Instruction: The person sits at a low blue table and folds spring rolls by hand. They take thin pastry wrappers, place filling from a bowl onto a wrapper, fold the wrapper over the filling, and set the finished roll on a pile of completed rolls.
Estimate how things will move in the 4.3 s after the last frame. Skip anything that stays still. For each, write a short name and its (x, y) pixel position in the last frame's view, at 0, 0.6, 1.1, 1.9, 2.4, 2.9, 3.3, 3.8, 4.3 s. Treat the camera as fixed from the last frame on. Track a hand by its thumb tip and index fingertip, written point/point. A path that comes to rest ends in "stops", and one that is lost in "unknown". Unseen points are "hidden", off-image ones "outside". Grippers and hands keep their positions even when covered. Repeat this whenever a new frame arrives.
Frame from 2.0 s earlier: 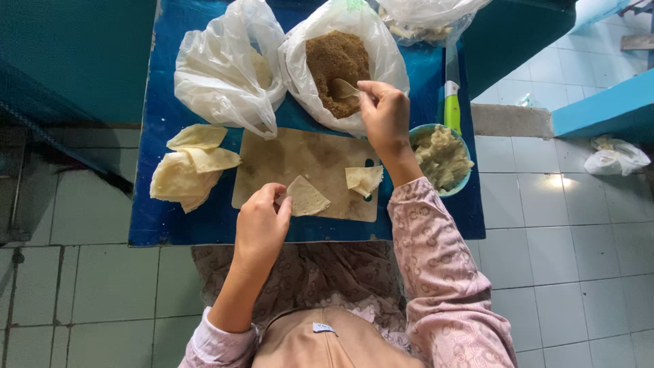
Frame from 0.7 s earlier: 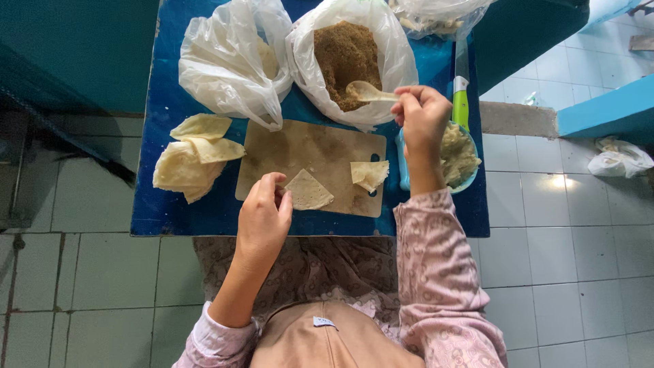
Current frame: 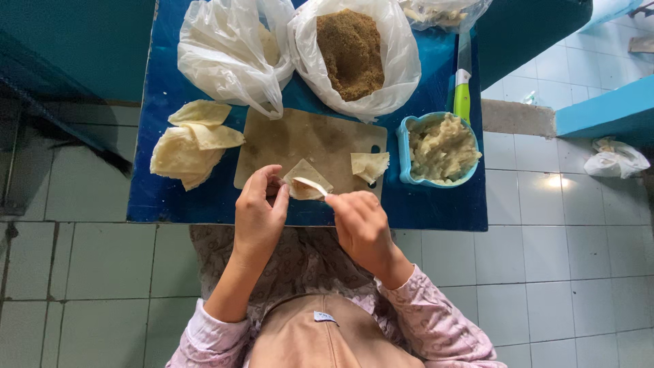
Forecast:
small translucent plastic spoon: (310, 186) (370, 51) stops
left hand: (286, 186)/(278, 168) (303, 188)/(296, 173) (300, 190)/(296, 182) (302, 190)/(301, 183) (300, 207)/(304, 187) (303, 192)/(301, 187) (305, 198)/(302, 192) (303, 189)/(297, 186) (300, 201)/(306, 185)
right hand: (337, 207)/(330, 196) (378, 81)/(398, 42) (323, 186)/(330, 183) (315, 183)/(312, 180) (317, 202)/(314, 190) (317, 188)/(319, 185) (312, 199)/(314, 193) (312, 192)/(312, 185) (313, 195)/(314, 191)

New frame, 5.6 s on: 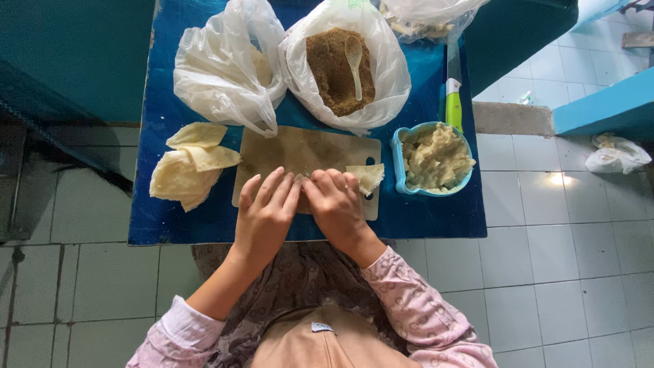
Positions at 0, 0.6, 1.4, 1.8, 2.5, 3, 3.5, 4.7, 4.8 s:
folded pale pastry wrapper: (367, 178) (367, 178) (367, 178) (356, 171) (293, 188) (314, 193) (266, 191) (339, 184) (347, 179)
thin pastry wrapper piece: hidden hidden hidden hidden hidden hidden hidden (278, 199) (298, 193)
left hand: (288, 200)/(295, 180) (272, 179)/(271, 139) (278, 168)/(263, 135) (284, 178)/(280, 160) (283, 188)/(291, 181) (292, 190)/(303, 184) (246, 194)/(255, 186) (271, 175)/(282, 170) (284, 169)/(292, 163)
right hand: (309, 194)/(306, 178) (303, 186)/(301, 158) outside (349, 170)/(356, 166) (367, 154)/(360, 147) (334, 184)/(333, 175) (269, 150)/(265, 137) (348, 180)/(344, 162) (355, 182)/(356, 159)

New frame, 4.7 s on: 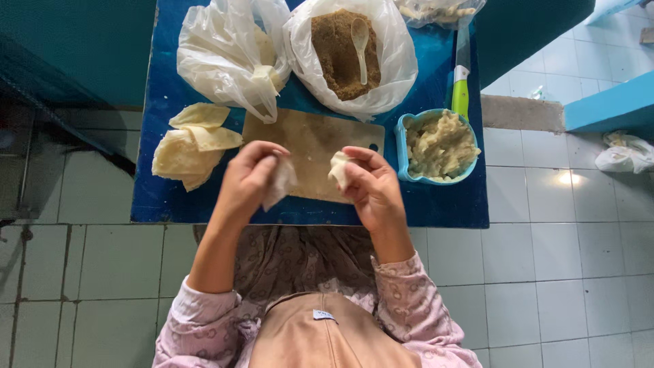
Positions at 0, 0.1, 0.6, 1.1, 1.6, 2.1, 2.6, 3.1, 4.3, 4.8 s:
folded pale pastry wrapper: (340, 170) (349, 165) (347, 187) (290, 196) (296, 168) (296, 170) (302, 168) (337, 148) (339, 178) (323, 174)
thin pastry wrapper piece: (279, 182) (299, 176) (298, 152) (298, 152) (298, 152) (298, 152) (303, 151) (334, 144) (285, 199) (238, 132)
left hand: (272, 157)/(283, 153) (285, 152)/(294, 146) (301, 195)/(305, 177) (275, 186)/(277, 180) (291, 175)/(285, 146) (281, 161)/(274, 143) (290, 157)/(282, 151) (322, 149)/(318, 137) (285, 192)/(289, 183) (321, 188)/(319, 167)
right hand: (349, 165)/(347, 147) (357, 167)/(359, 145) (352, 190)/(355, 167) (305, 200)/(304, 176) (309, 170)/(308, 152) (313, 171)/(314, 164) (316, 170)/(323, 171) (357, 153)/(361, 151) (342, 194)/(340, 171) (337, 171)/(330, 166)

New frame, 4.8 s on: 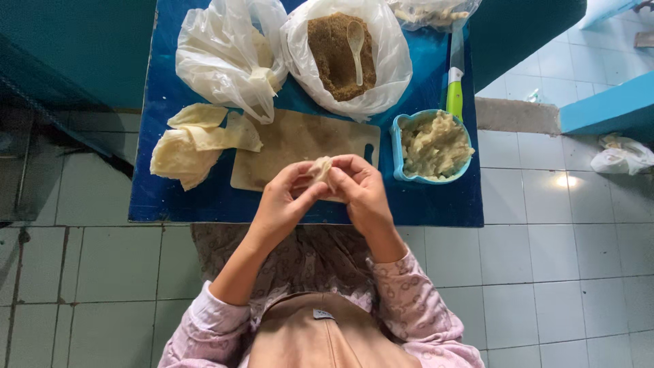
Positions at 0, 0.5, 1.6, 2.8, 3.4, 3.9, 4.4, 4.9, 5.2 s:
folded pale pastry wrapper: (322, 172) (310, 191) (316, 162) (315, 161) (315, 161) (314, 171) stops
left hand: (321, 186)/(318, 166) (306, 178)/(312, 173) (309, 153)/(310, 122) (233, 161)/(254, 158) (304, 204)/(304, 200) (303, 173)/(292, 159) (294, 168)/(286, 162) (303, 169)/(293, 166) (302, 169)/(286, 163)
right hand: (336, 170)/(328, 164) (333, 179)/(323, 177) (326, 164)/(333, 147) (263, 177)/(257, 168) (325, 196)/(326, 192) (333, 166)/(335, 161) (421, 188)/(423, 174) (422, 186)/(421, 180) (407, 184)/(410, 174)

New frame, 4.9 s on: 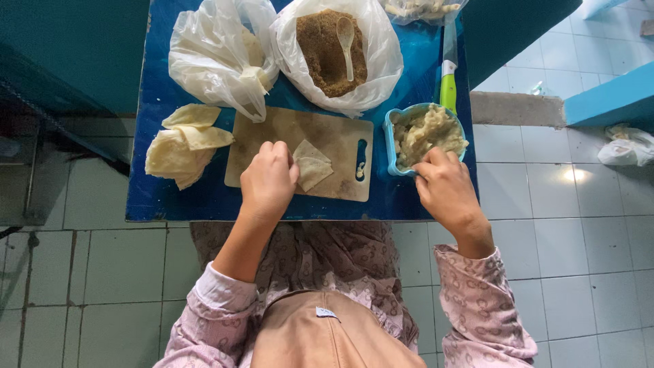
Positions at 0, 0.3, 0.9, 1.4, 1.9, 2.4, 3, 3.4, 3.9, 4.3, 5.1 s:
small translucent plastic spoon: (346, 44) (346, 44) (346, 44) (346, 44) (347, 39) (343, 69) (354, 101) (325, 164) (337, 113) (346, 57) (346, 57)
right hand: (416, 178)/(415, 171) (400, 176)/(401, 166) (336, 152)/(314, 130) (343, 157)/(319, 134) (349, 58)/(360, 49) (361, 57)/(358, 57) (386, 97)/(380, 94) (349, 167)/(345, 162) (345, 137)/(340, 122) (321, 153)/(330, 150) (315, 156)/(317, 146)

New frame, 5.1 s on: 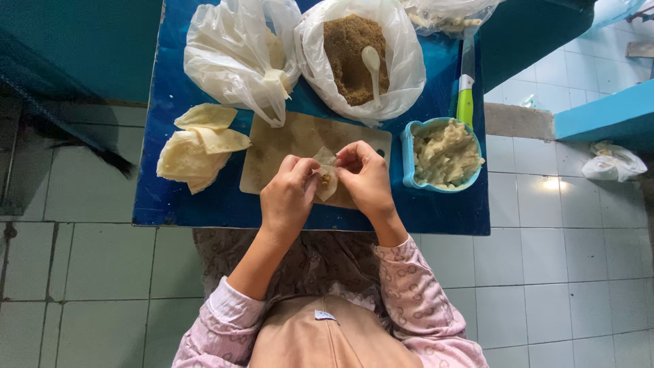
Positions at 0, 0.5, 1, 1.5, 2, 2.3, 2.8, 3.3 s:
folded pale pastry wrapper: (325, 175) (325, 174) (326, 171) (327, 167) (326, 166) (326, 164) stops
left hand: (318, 175)/(315, 169) (319, 175)/(318, 172) (323, 200)/(322, 173) (322, 170)/(319, 165) (311, 186)/(319, 174) (316, 175)/(315, 171) stops
right hand: (335, 168)/(338, 158) (335, 178)/(337, 174) (338, 181)/(336, 175) (336, 174)/(337, 174) (335, 179)/(333, 178) (333, 175)/(335, 173) stops

